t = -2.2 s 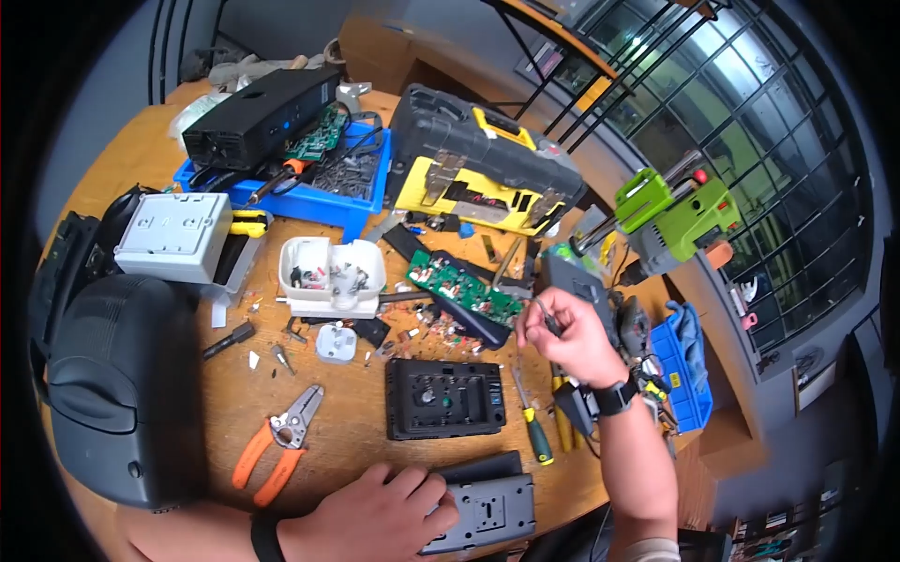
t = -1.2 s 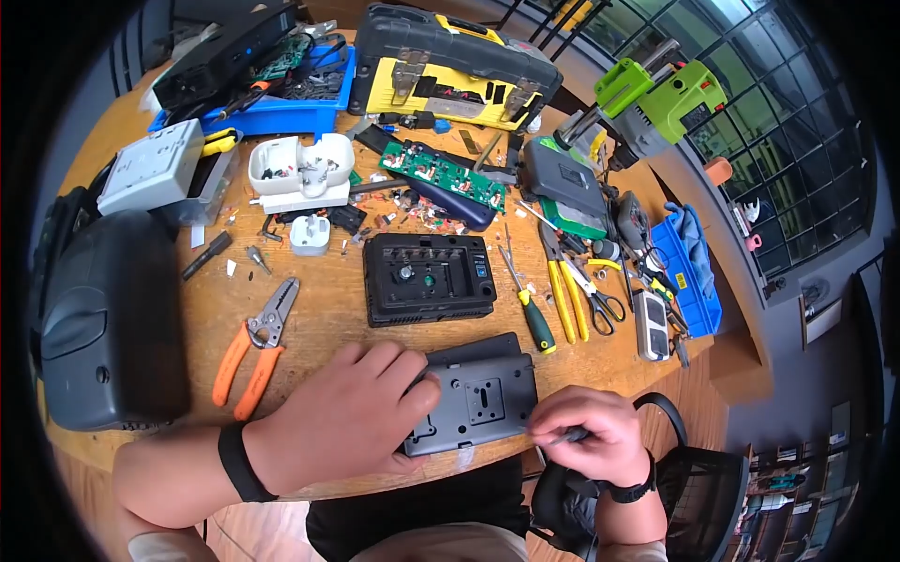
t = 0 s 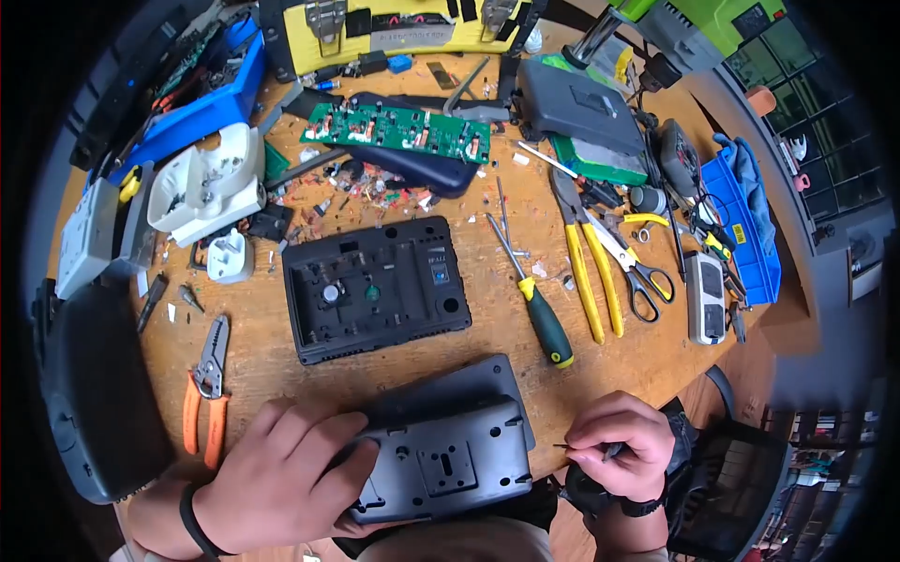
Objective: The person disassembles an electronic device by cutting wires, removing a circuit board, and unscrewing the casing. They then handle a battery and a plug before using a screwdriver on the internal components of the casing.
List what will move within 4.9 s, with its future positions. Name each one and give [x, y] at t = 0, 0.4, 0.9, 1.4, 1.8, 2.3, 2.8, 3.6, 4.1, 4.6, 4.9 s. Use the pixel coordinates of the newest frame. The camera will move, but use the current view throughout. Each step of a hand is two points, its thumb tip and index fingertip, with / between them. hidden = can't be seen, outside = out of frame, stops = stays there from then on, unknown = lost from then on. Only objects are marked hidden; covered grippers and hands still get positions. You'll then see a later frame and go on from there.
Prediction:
small black screwdriver: [612, 451] [569, 492] [543, 491] [536, 498] [523, 493] [529, 490] [531, 491] [565, 511] [555, 508] [549, 510] [526, 522]
left hand: [375, 513]/[366, 454] [371, 508]/[365, 450] [361, 501]/[366, 450] [373, 519]/[360, 451] [370, 519]/[363, 450] [367, 522]/[362, 453] [367, 522]/[362, 453] [372, 517]/[360, 453] [368, 515]/[361, 453] stops
right hand: [566, 451]/[570, 436] [529, 496]/[529, 480] [525, 496]/[519, 483] [526, 500]/[513, 483] [516, 499]/[510, 483] [518, 496]/[517, 487] [515, 495]/[518, 486] [582, 528]/[572, 512] [575, 525]/[567, 513] [576, 529]/[564, 518] [561, 547]/[565, 531]

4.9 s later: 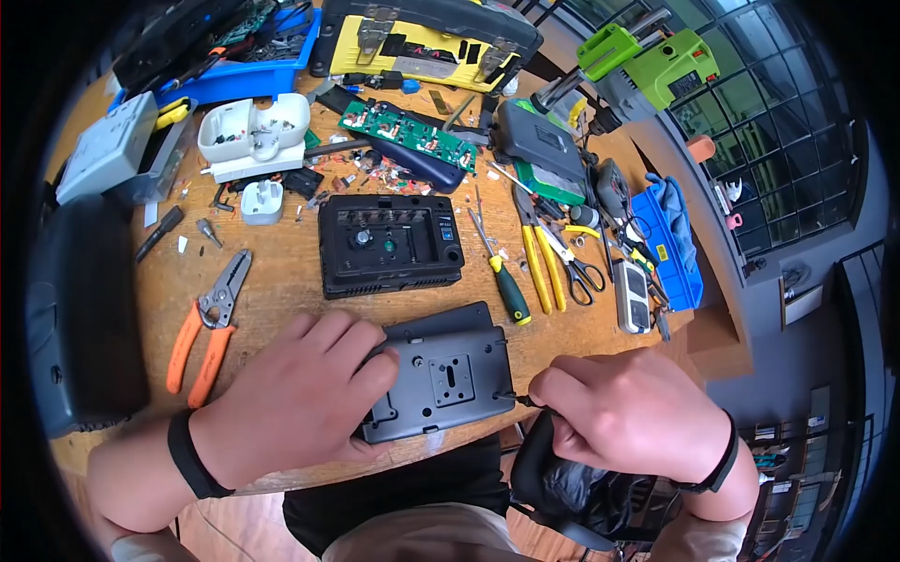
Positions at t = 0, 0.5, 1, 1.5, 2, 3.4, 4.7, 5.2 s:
dark gray plastic back cover: [436, 382] [437, 383] [437, 381] [439, 381] [438, 382] [436, 363] [449, 376] [451, 376]
small black screwdriver: [530, 400] [535, 397] [542, 399] [530, 401] [563, 398] [593, 374] [572, 401] [572, 393]
left hand: [367, 450]/[382, 363] [372, 447]/[382, 362] [375, 442]/[382, 363] [374, 444]/[391, 359] [377, 444]/[390, 356] [374, 433]/[384, 332] [374, 441]/[401, 358] [381, 438]/[399, 358]
right hand: [560, 425]/[563, 395] [557, 413]/[567, 389] [567, 418]/[575, 392] [548, 429]/[565, 406] [575, 414]/[587, 392] [589, 389]/[596, 368] [534, 393]/[499, 386] [530, 402]/[504, 388]

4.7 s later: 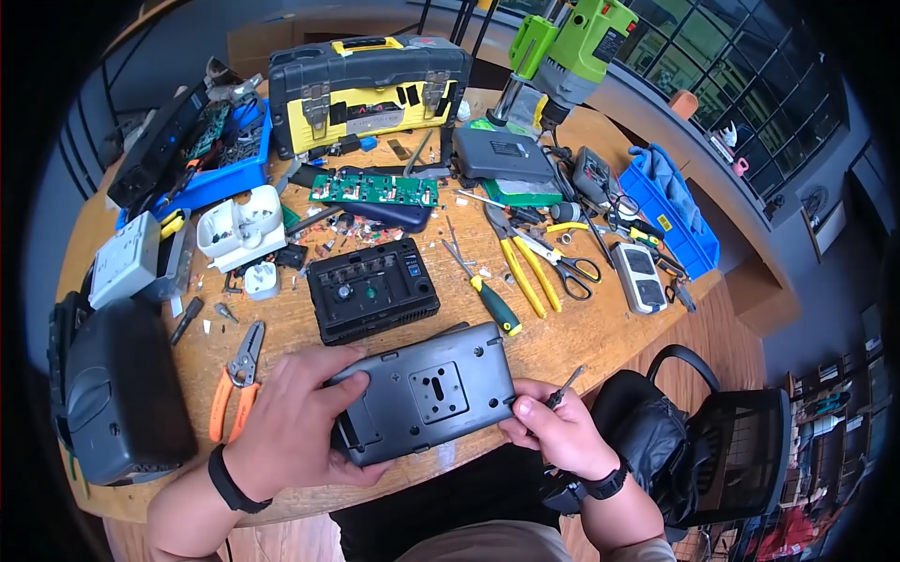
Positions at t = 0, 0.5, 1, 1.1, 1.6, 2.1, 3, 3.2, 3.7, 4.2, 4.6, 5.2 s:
dark gray plastic back cover: [425, 393] [425, 393] [426, 394] [425, 392] [426, 398] [426, 392] [424, 391] [423, 392] [424, 396] [419, 399] [422, 397] [435, 413]
small black screwdriver: [557, 398] [554, 390] [558, 387] [558, 387] [559, 392] [543, 411] [534, 407] [543, 411] [565, 279] [475, 230] [513, 223] [558, 355]
left hand: [376, 459]/[363, 382] [379, 455]/[363, 383] [379, 459]/[367, 380] [380, 460]/[366, 380] [382, 455]/[366, 380] [382, 452]/[364, 381] [384, 456]/[364, 383] [385, 453]/[364, 383] [387, 458]/[366, 386] [388, 462]/[366, 386] [388, 462]/[364, 388] [387, 468]/[375, 401]
right hand: [514, 397]/[483, 396] [511, 406]/[485, 397] [507, 406]/[487, 390] [508, 406]/[488, 390] [502, 404]/[507, 359] [485, 425]/[482, 405] [488, 405]/[487, 396] [494, 402]/[491, 393] [526, 282]/[527, 275] [470, 240]/[478, 236] [489, 225]/[489, 225] [515, 369]/[487, 356]

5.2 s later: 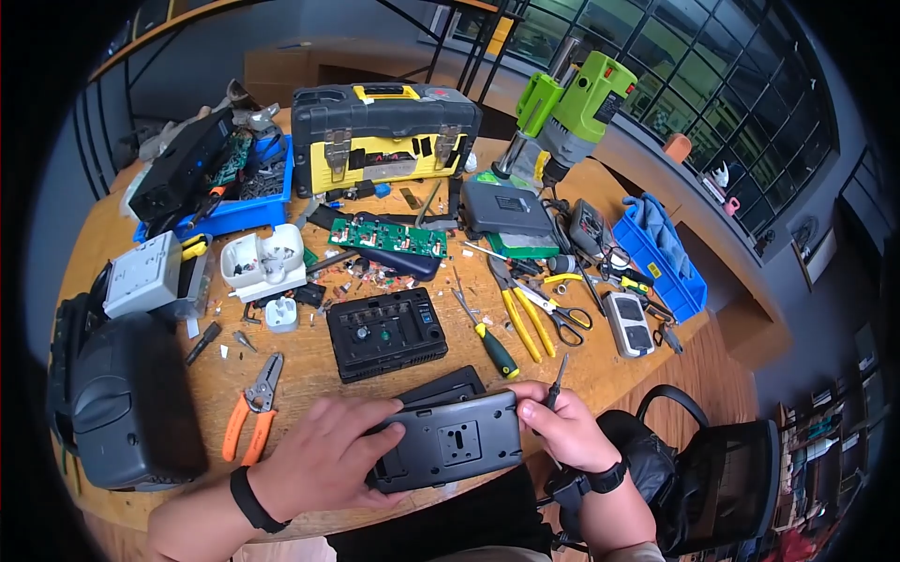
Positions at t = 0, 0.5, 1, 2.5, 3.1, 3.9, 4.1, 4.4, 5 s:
left hand: [400, 491]/[396, 430] [400, 494]/[397, 432] [398, 494]/[397, 431] [401, 494]/[415, 431] [403, 496]/[425, 434] stops
right hand: [516, 406]/[491, 396] [515, 404]/[506, 426] [513, 404]/[503, 422] [514, 397]/[491, 400] [513, 398]/[491, 396] [514, 399]/[490, 396] [513, 398]/[491, 396] [514, 396]/[489, 395] [512, 399]/[496, 402]

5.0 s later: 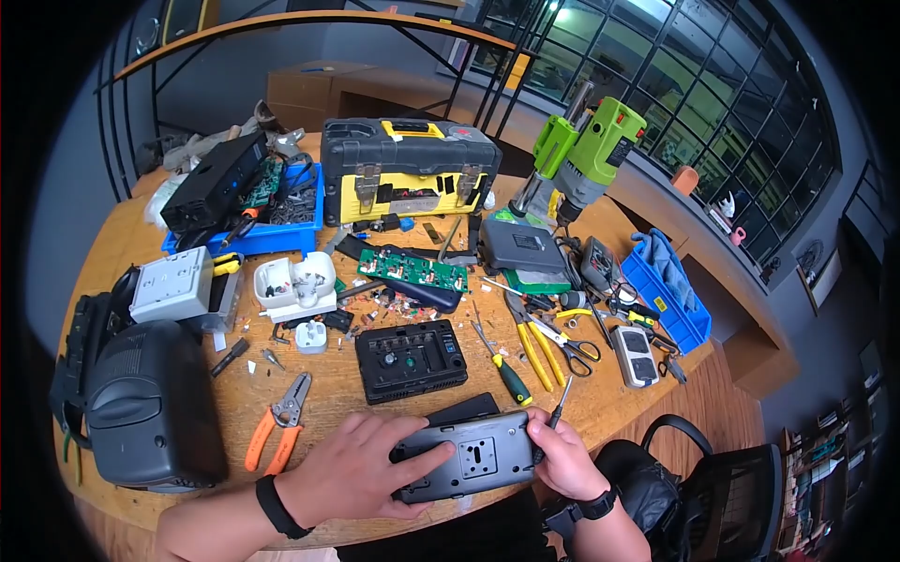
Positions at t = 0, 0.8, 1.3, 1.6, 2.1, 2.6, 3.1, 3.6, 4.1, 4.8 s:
right hand: [527, 422]/[512, 425] [530, 422]/[515, 422] [530, 425]/[508, 416] [531, 423]/[508, 419] [530, 423]/[508, 417] [527, 420]/[508, 403] [525, 420]/[507, 399] [527, 429]/[504, 406] stops

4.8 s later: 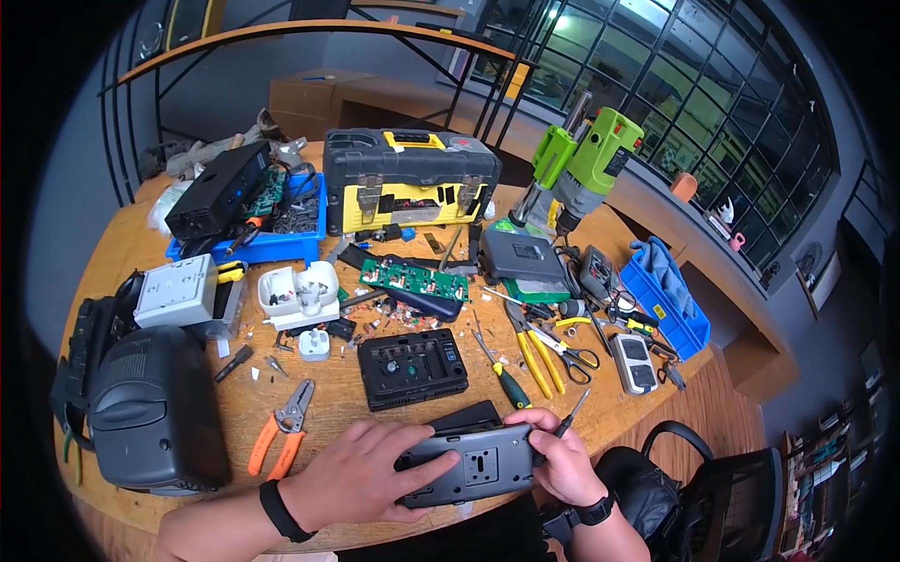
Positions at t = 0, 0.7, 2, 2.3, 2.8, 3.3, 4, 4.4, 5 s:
dark gray plastic back cover: [465, 466] [465, 467] [465, 467] [464, 465] [464, 458] [481, 440] [500, 382] [486, 371] [480, 360]
small black screwdriver: [565, 423] [565, 423] [562, 427] [563, 425] [564, 429] [571, 404] [579, 400] [565, 392] [556, 391]
left hand: [428, 512]/[457, 462] [427, 512]/[456, 461] [429, 514]/[458, 454] [428, 512]/[456, 452] [428, 510]/[455, 446] [453, 496]/[474, 425] [475, 418]/[487, 368] [462, 397]/[473, 355] [452, 378]/[461, 352]
right hand: [528, 439]/[505, 418] [527, 439]/[504, 418] [522, 434]/[506, 417] [527, 429]/[512, 410] [523, 439]/[523, 404] [535, 420]/[527, 392] [555, 408]/[546, 369] [537, 400]/[532, 362] [532, 396]/[531, 356]

